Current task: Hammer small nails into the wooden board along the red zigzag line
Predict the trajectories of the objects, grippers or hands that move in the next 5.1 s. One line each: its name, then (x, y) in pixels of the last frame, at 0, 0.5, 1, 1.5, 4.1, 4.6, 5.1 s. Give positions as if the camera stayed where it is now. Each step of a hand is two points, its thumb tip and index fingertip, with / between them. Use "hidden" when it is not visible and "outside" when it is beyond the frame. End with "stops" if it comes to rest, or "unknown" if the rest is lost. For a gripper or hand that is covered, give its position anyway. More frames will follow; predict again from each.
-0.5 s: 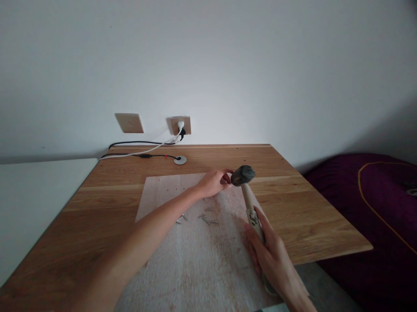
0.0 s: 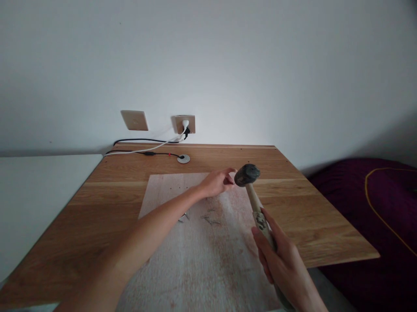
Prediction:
mallet with dark head and wooden handle: hidden (262, 217) (260, 216) (260, 217) hidden hidden (249, 216)
left hand: (232, 187)/(239, 174) (233, 187)/(238, 174) (232, 187)/(238, 174) (233, 187)/(238, 172) (220, 185)/(223, 185) (221, 187)/(224, 186) (220, 186)/(226, 174)

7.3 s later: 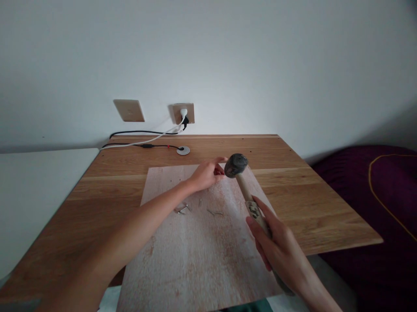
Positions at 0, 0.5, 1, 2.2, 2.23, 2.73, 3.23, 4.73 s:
mallet with dark head and wooden handle: (252, 207) (258, 218) (257, 223) (257, 224) (257, 224) (256, 220) (256, 215) (243, 203)
small metal nail: (199, 203) (199, 203) (199, 203) (216, 172) stops
left hand: (222, 177)/(228, 162) (221, 177)/(229, 165) (209, 182)/(213, 183) (211, 174)/(216, 176) (211, 174)/(216, 176) (211, 176)/(215, 178) (213, 177)/(217, 171) (214, 178)/(219, 165)
right hand: (247, 216)/(248, 199) (253, 228)/(254, 209) (254, 233)/(252, 214) stops

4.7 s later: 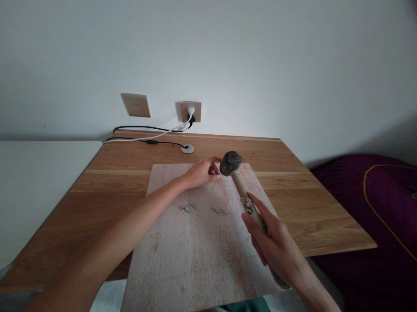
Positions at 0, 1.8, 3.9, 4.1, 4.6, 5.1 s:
mallet with dark head and wooden handle: (248, 204) (260, 227) (257, 220) (246, 207) (242, 202) (238, 202)
small metal nail: (214, 211) (214, 211) (209, 176) stops
left hand: (218, 178)/(224, 165) (220, 179)/(220, 177) (209, 177)/(212, 171) (209, 177)/(211, 165) stops
right hand: (243, 213)/(243, 196) (258, 235)/(255, 215) (254, 226)/(251, 211) (241, 214)/(239, 198) (235, 211)/(235, 196) (233, 211)/(232, 195)

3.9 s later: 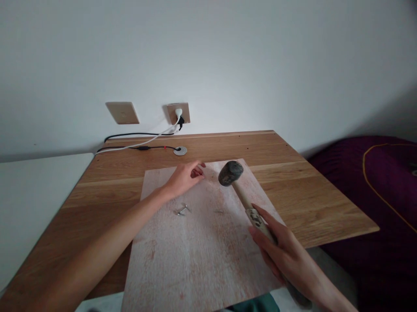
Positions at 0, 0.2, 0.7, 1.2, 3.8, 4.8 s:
mallet with dark head and wooden handle: (253, 216) (240, 205) (235, 199) (232, 200) (268, 227) (268, 227)
small metal nail: (219, 211) (219, 211) (219, 211) (219, 211) hidden (193, 175)
left hand: (202, 177)/(205, 171) (203, 177)/(204, 165) (203, 179)/(205, 165) (202, 178)/(205, 167) (201, 183)/(204, 186) (194, 179)/(192, 179)
right hand: (249, 223)/(248, 208) (234, 213)/(234, 196) (228, 210)/(229, 194) (226, 211)/(227, 193) (267, 234)/(260, 218) (268, 233)/(261, 218)

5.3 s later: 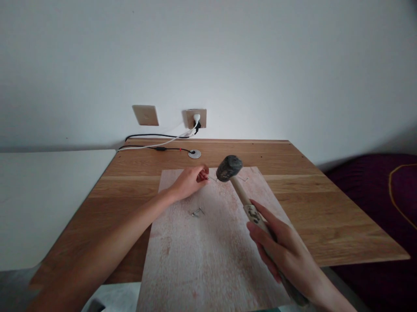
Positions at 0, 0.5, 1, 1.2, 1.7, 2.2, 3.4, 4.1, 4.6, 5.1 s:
mallet with dark head and wooden handle: (251, 212) (236, 210) (242, 207) (236, 210) (235, 211) (236, 211) (236, 209) (247, 217) (249, 227) (251, 237)
left hand: (208, 182)/(207, 178) (205, 183)/(210, 166) (207, 182)/(211, 169) (205, 182)/(212, 168) (205, 182)/(212, 167) (203, 183)/(212, 168) (206, 183)/(212, 168) (206, 182)/(211, 167) (206, 184)/(209, 163) (200, 207)/(201, 200)
right hand: (247, 220)/(244, 205) (232, 217)/(232, 202) (235, 216)/(236, 200) (231, 218)/(231, 202) (230, 218)/(230, 203) (229, 219)/(230, 204) (231, 218)/(231, 202) (241, 224)/(242, 208) unknown

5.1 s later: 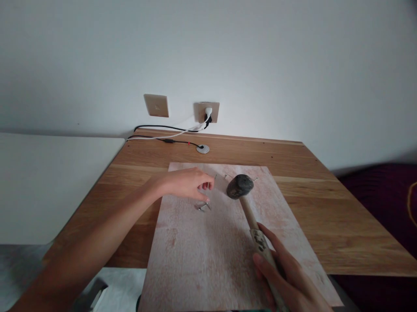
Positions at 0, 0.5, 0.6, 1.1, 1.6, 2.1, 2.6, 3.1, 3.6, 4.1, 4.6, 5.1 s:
mallet with dark head and wooden handle: (258, 237) (258, 236) (258, 235) (257, 236) (257, 235) (258, 234) (258, 234) (258, 234) (257, 234) (257, 234) (256, 233) (253, 220)
small metal nail: (208, 205) (210, 203) (210, 203) (212, 200) (202, 174) (207, 175) stops
left hand: (207, 202)/(208, 195) (207, 207)/(208, 213) (208, 207)/(209, 213) (207, 201)/(208, 205) (199, 177)/(203, 180) (206, 176)/(208, 178) (206, 176)/(208, 179) (208, 176)/(210, 178) (208, 178)/(208, 174) (208, 178)/(211, 170) stops
right hand: (254, 245)/(252, 225) (255, 242)/(253, 222) (256, 242)/(253, 222) (255, 241)/(253, 223) (254, 244)/(253, 224) (256, 245)/(253, 223) (258, 245)/(254, 223) (257, 245)/(253, 224) (250, 236)/(250, 217) (244, 220)/(244, 204) (246, 226)/(242, 224) (243, 209)/(247, 228)

